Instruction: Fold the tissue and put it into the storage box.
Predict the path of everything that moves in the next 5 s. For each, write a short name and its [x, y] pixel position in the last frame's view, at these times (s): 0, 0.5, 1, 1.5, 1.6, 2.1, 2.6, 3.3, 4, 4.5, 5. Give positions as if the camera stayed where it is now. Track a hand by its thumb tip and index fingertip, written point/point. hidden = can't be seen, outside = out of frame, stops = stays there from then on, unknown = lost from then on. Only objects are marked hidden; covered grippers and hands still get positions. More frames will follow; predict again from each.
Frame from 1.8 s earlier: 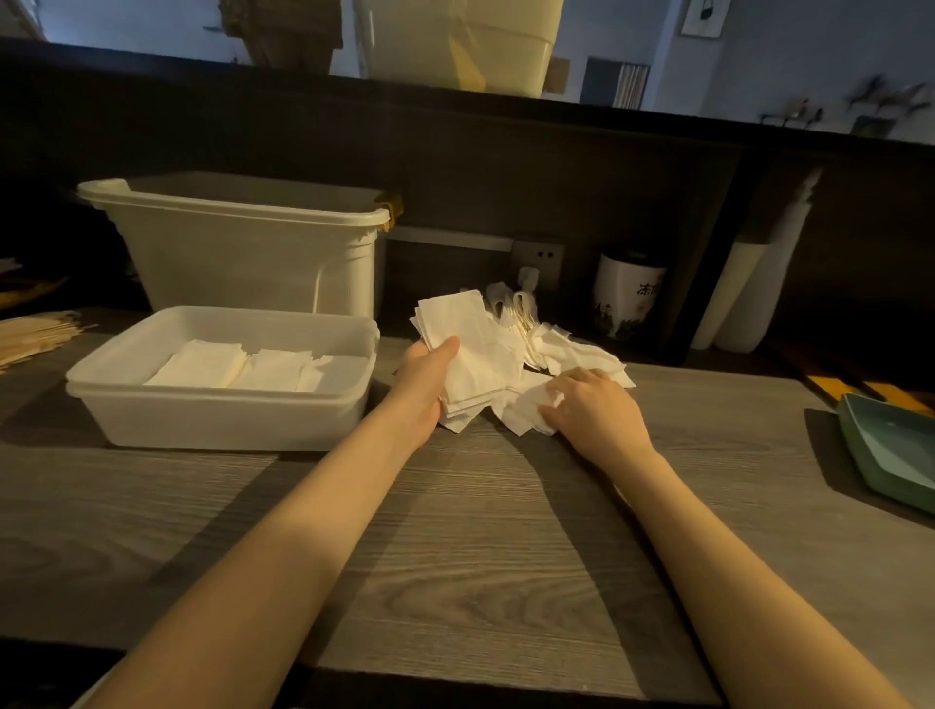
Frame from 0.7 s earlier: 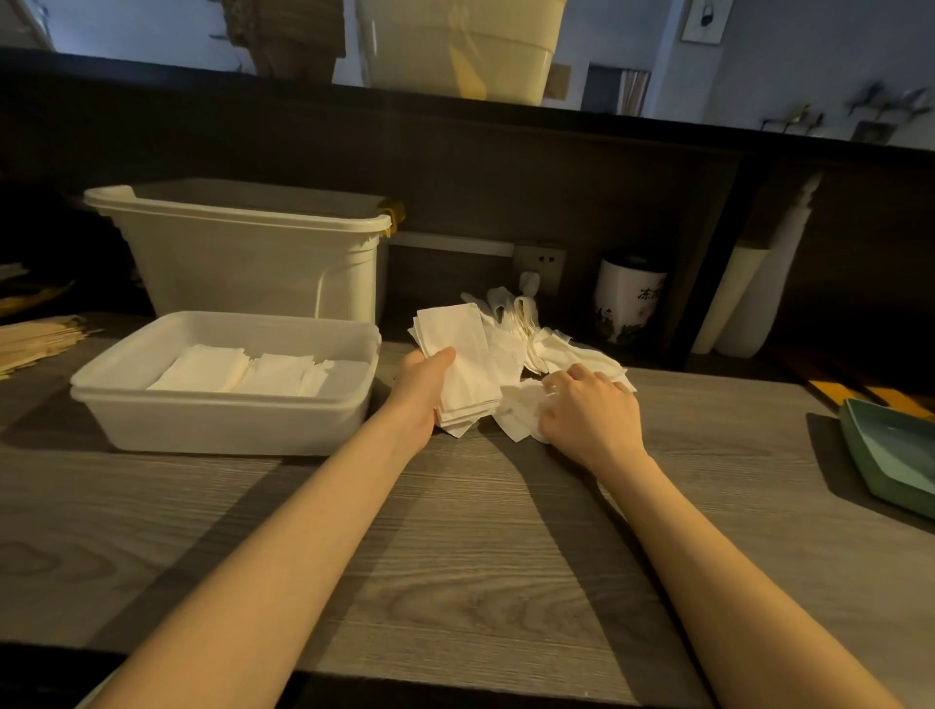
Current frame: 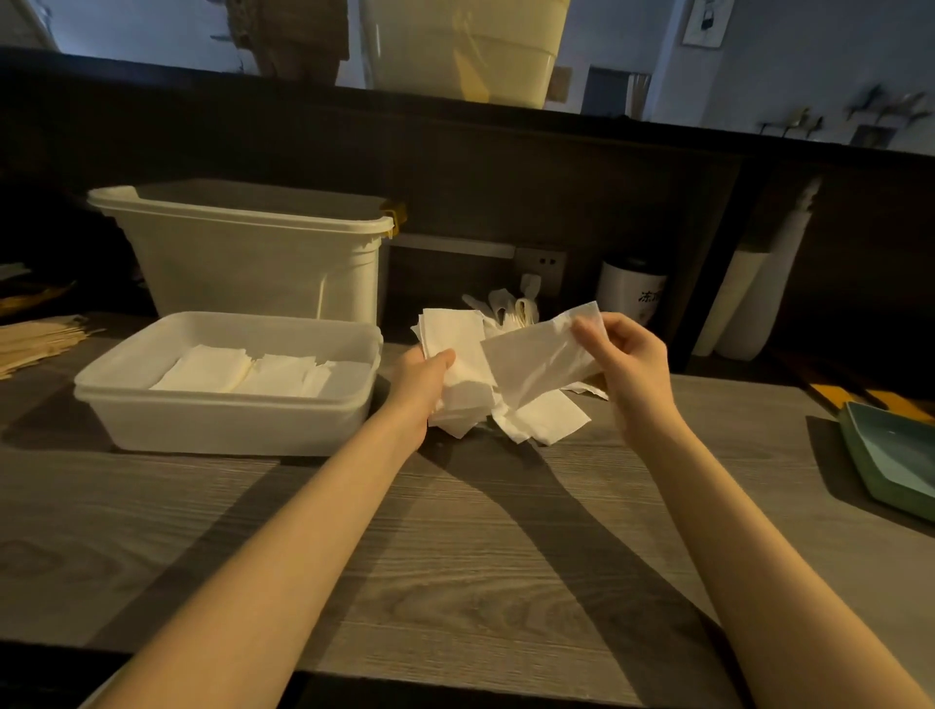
thick stack of white tissues: [459, 365] [514, 426] [498, 393] [468, 370] [467, 369] [466, 368] [512, 419] [508, 394] [446, 361] [446, 365] [496, 412]
white tissue: [541, 355] [521, 411] hidden hidden hidden hidden hidden hidden hidden hidden hidden
white tissue: [552, 417] [552, 417] [552, 417] [533, 418] [532, 415] [553, 367] [527, 390] [508, 382] hidden hidden hidden
white tissue: hidden hidden hidden hidden hidden [524, 421] hidden hidden [516, 412] [529, 387] [518, 400]
left hand: [450, 351]/[439, 344] [510, 357]/[525, 379] [512, 377]/[501, 363] [472, 355]/[454, 345] [469, 355]/[452, 345] [463, 346]/[451, 342] [509, 358]/[524, 366] [512, 357]/[513, 371] [450, 353]/[438, 343] [448, 353]/[430, 343] [491, 358]/[498, 370]
right hand: [571, 320]/[568, 324] [516, 355]/[527, 340] [569, 339]/[570, 333] [520, 439]/[538, 412] [530, 431]/[541, 412] [576, 335]/[571, 333] [549, 342]/[541, 335] [512, 385]/[544, 312] [508, 436]/[512, 411] [535, 362]/[535, 359] [530, 352]/[520, 365]

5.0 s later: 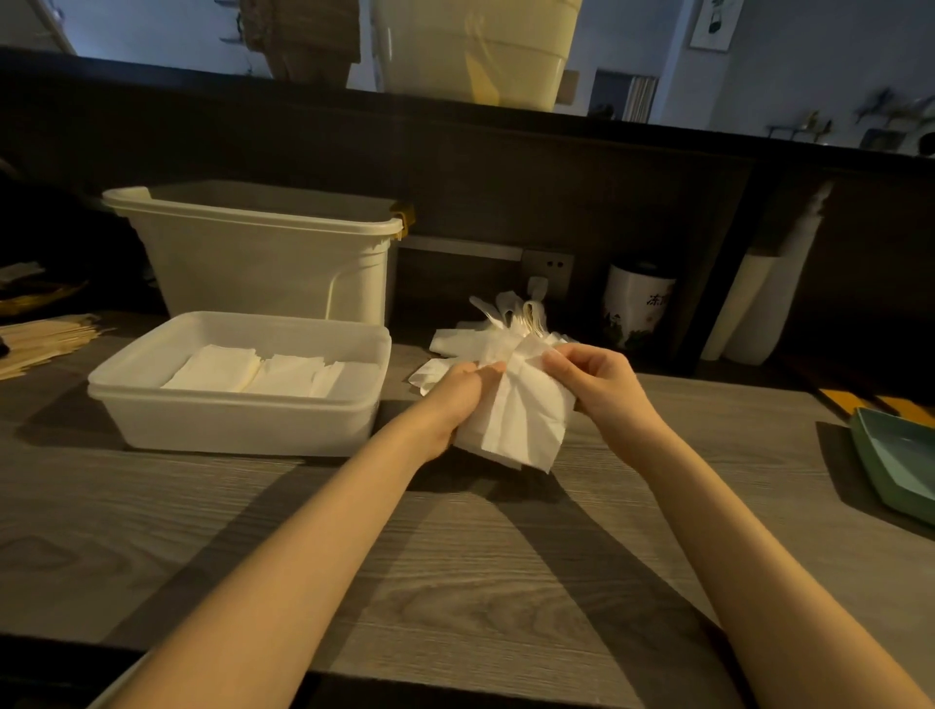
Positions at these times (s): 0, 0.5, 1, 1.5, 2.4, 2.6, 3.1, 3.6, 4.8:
thick stack of white tissues: [504, 414] [520, 415] [501, 383] [446, 343] [446, 345] [464, 357] [516, 403] [507, 382] [454, 357]
white tissue: [473, 418] [473, 418] [473, 418] [473, 418] [493, 398] [530, 377] [525, 378] [508, 367] hidden
left hand: [500, 360]/[507, 372] [532, 385]/[526, 378] [505, 364]/[491, 358] [446, 325]/[435, 318] [445, 330]/[431, 324] [459, 335]/[445, 332] [493, 351]/[513, 359] [507, 363]/[489, 351] [439, 331]/[431, 329]
right hand: [539, 354]/[530, 367] [541, 354]/[548, 339] [518, 379]/[547, 327] [505, 410]/[503, 394] [515, 376]/[513, 378] [555, 342]/[545, 353] [551, 341]/[555, 328] [521, 367]/[548, 334] [499, 357]/[515, 335]

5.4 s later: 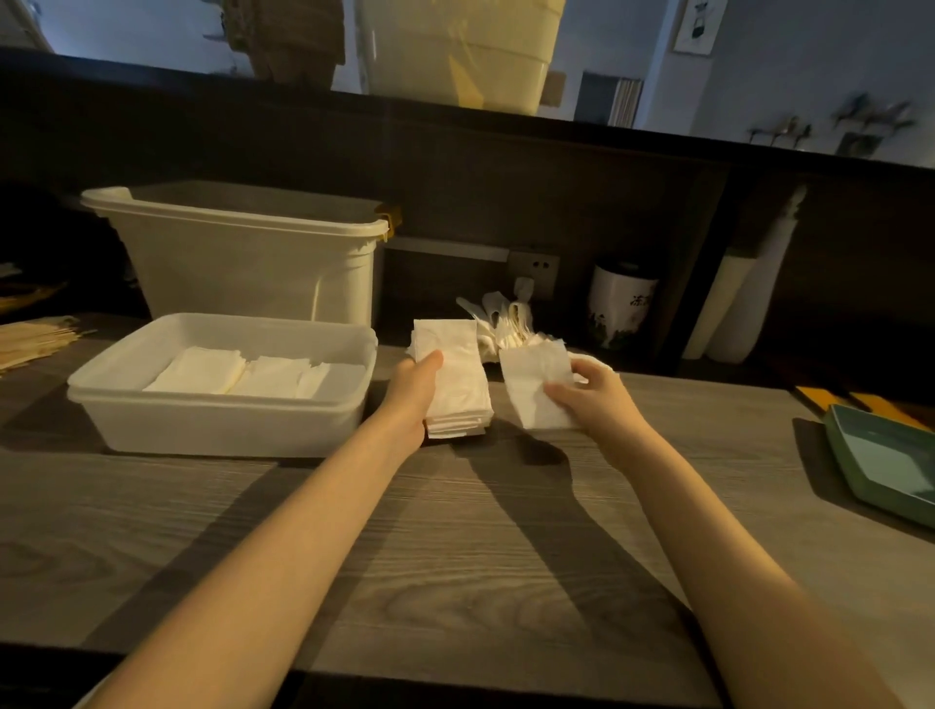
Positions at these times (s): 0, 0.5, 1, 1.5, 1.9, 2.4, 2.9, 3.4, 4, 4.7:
thick stack of white tissues: [453, 377] [501, 398] [488, 360] [506, 394] [502, 401] [524, 407] [513, 376] [444, 319] [294, 347] [304, 358]
white tissue: [538, 384] [506, 383] hidden hidden hidden hidden hidden hidden hidden hidden
left hand: [439, 351]/[434, 356] [484, 339]/[498, 354] [485, 346]/[472, 341] [507, 414]/[474, 357] [493, 407]/[472, 345] [526, 429]/[521, 400] [508, 350]/[510, 359] [446, 295]/[442, 305] [293, 348]/[314, 353] [318, 381]/[296, 384]
right hand: [540, 381]/[552, 358] [508, 371]/[531, 338] [499, 376]/[531, 359] [505, 414]/[543, 365] [502, 430]/[536, 360] [538, 360]/[569, 326] [519, 360]/[525, 336] [448, 306]/[455, 274] [353, 319]/[381, 297] [375, 336]/[375, 318]

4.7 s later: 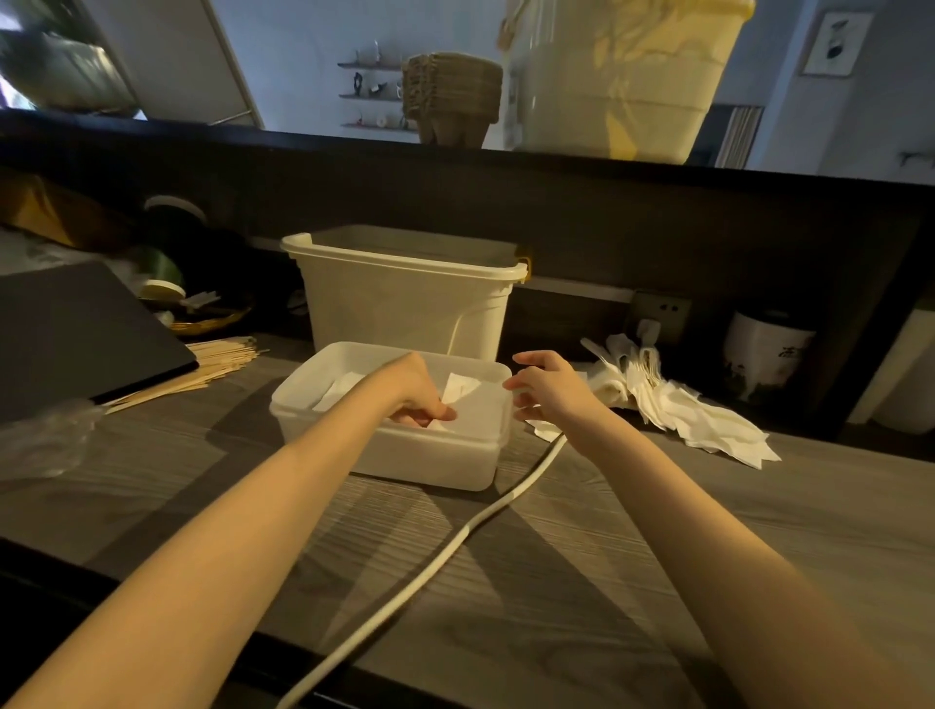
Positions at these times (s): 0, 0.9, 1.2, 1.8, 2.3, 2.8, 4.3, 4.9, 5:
thick stack of white tissues: [456, 395] [480, 410] stops
white tissue: [544, 428] [550, 417] [547, 412] [666, 391] [658, 428] [672, 422] [650, 402] stops
left hand: [456, 415]/[433, 415] [524, 336]/[534, 343] [525, 334]/[538, 342] [663, 380]/[613, 350] [636, 392]/[642, 367] [649, 396]/[650, 418] [631, 389]/[618, 380] [622, 383]/[611, 376] [617, 382]/[602, 372]
right hand: [514, 377]/[512, 358] [536, 422]/[541, 386] [550, 392]/[549, 385] [657, 374]/[643, 388] [655, 408]/[654, 400] [678, 396]/[681, 407] [681, 399]/[663, 406] [679, 411]/[692, 388] [679, 407]/[687, 390]

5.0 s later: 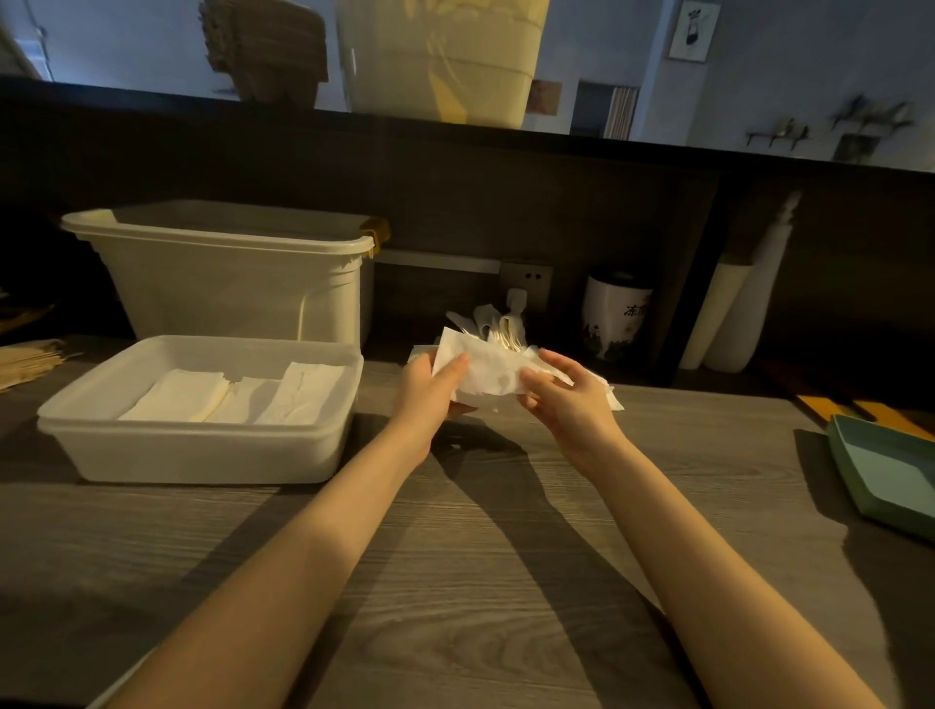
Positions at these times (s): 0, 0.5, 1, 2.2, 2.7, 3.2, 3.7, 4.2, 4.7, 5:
white tissue: [484, 365] [492, 372] [494, 387] [518, 403] [505, 376] [506, 372] [491, 365] [495, 369] [498, 371] [504, 371]
white tissue: hidden hidden hidden hidden [572, 384] [562, 382] [554, 351] [511, 361] stops
left hand: [463, 351]/[454, 342] [470, 348]/[471, 348] [470, 364]/[475, 360] [503, 359]/[522, 377] [482, 336]/[484, 343] [492, 344]/[514, 353] [477, 341]/[484, 348] [483, 336]/[511, 341] [496, 332]/[510, 341] [500, 357]/[496, 349]
right hand: [520, 370]/[534, 353] [506, 403]/[533, 373] [506, 385]/[521, 387] [541, 346]/[526, 347] [596, 368]/[597, 365] [569, 389]/[561, 373] [567, 330]/[566, 328] [522, 330]/[517, 322] [525, 337]/[523, 332] [517, 341]/[519, 340]

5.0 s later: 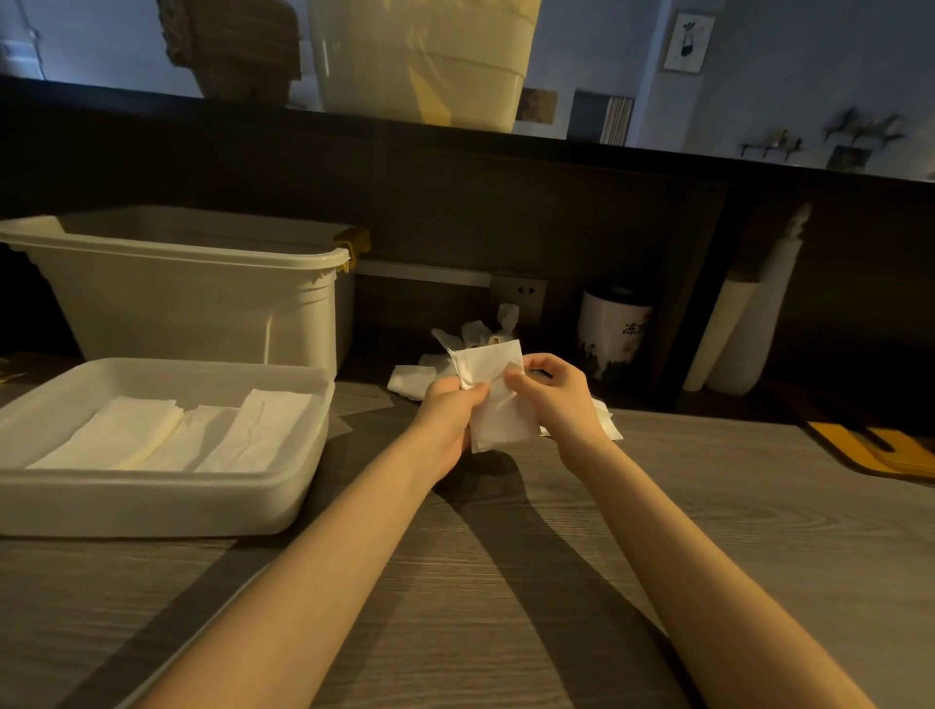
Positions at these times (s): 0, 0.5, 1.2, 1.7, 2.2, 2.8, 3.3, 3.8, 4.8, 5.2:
white tissue: [492, 398] [490, 401] [480, 400] [460, 390] [481, 383] [477, 388] [472, 372] [463, 359] [496, 393] [495, 369]
white tissue: hidden [560, 412] [561, 421] [577, 382] [555, 374] [533, 389] [521, 393] [512, 382] [531, 384] [501, 369]
left hand: [487, 382]/[484, 373] [479, 385]/[484, 378] [466, 380]/[464, 378] [444, 370]/[441, 371] [474, 362]/[483, 362] [495, 360]/[505, 355] [489, 348]/[485, 349] [479, 341]/[472, 351] [495, 341]/[526, 354] [489, 349]/[487, 352]
right hand: [506, 365]/[509, 364] [550, 360]/[556, 347] [573, 422]/[577, 405] [596, 339]/[588, 335] [560, 310]/[552, 307] [538, 347]/[536, 313] [533, 327]/[526, 313] [539, 327]/[535, 323] [537, 319]/[538, 335] [499, 340]/[535, 304]

